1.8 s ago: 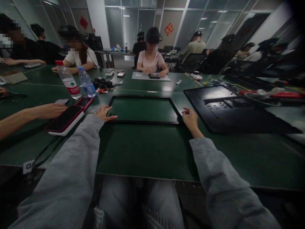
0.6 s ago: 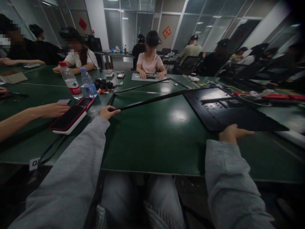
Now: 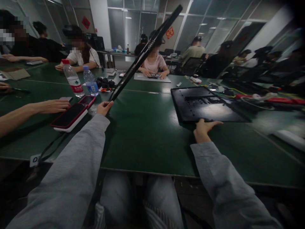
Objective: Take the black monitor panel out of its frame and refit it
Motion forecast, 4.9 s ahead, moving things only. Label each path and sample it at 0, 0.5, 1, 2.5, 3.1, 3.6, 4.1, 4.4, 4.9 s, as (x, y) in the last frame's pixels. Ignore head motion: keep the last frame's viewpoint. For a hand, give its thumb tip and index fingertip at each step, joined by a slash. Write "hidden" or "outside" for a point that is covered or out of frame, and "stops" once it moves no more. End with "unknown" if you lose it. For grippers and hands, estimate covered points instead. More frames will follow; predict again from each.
black monitor bezel frame: (142, 57) (157, 72) (152, 97) (147, 103) stops
left hand: (114, 101)/(110, 105) (117, 103)/(111, 105) (125, 112)/(118, 108) (112, 104)/(109, 103) (112, 107)/(110, 106) stops

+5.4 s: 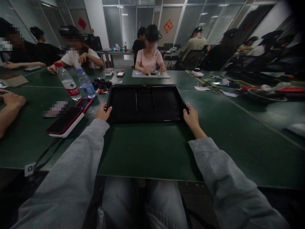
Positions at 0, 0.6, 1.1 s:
left hand: (111, 108)/(107, 103) (119, 111)/(116, 101) (136, 113)/(135, 104)
right hand: (184, 110)/(187, 103) (173, 111)/(178, 99) (161, 111)/(164, 99)

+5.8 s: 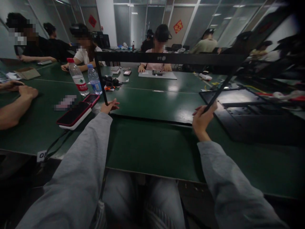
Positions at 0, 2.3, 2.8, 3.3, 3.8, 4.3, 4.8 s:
black monitor bezel frame: (160, 90) (157, 90) (154, 92) (150, 101) stops
right hand: (204, 107)/(210, 99) (191, 104)/(190, 110) (186, 109)/(191, 110) (186, 112)/(187, 111) (186, 113)/(189, 110) (187, 113)/(190, 108) (187, 114)/(192, 110)

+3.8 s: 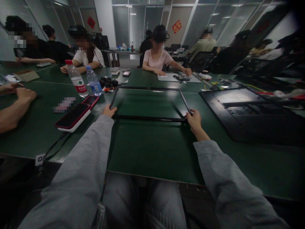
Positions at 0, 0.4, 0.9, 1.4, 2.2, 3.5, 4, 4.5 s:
left hand: (116, 109)/(114, 109) (116, 109)/(115, 109) (117, 109)/(115, 109) (117, 109)/(115, 109) (116, 109)/(111, 103) (113, 111)/(110, 106) (112, 111)/(110, 107) (112, 111)/(111, 108)

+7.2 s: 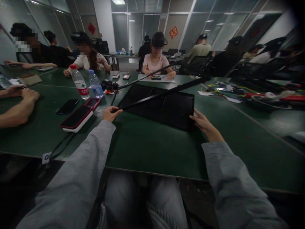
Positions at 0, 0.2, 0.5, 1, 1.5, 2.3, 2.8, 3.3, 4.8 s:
black monitor bezel frame: (155, 86) (156, 91) (154, 101) (156, 102) (154, 104) (152, 105) (149, 106) stops
left hand: (122, 110)/(118, 110) (125, 113)/(121, 111) (127, 116)/(122, 113) (128, 118)/(124, 115) (128, 118)/(124, 115) (119, 110)/(115, 105) (114, 110)/(112, 109) stops

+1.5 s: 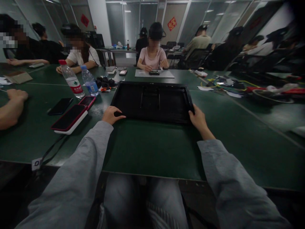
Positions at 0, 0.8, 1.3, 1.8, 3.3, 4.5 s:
left hand: (125, 117)/(121, 114) (115, 109)/(111, 103) (110, 108)/(108, 107) (111, 109)/(109, 107) (111, 108)/(108, 107) (114, 110)/(109, 107)

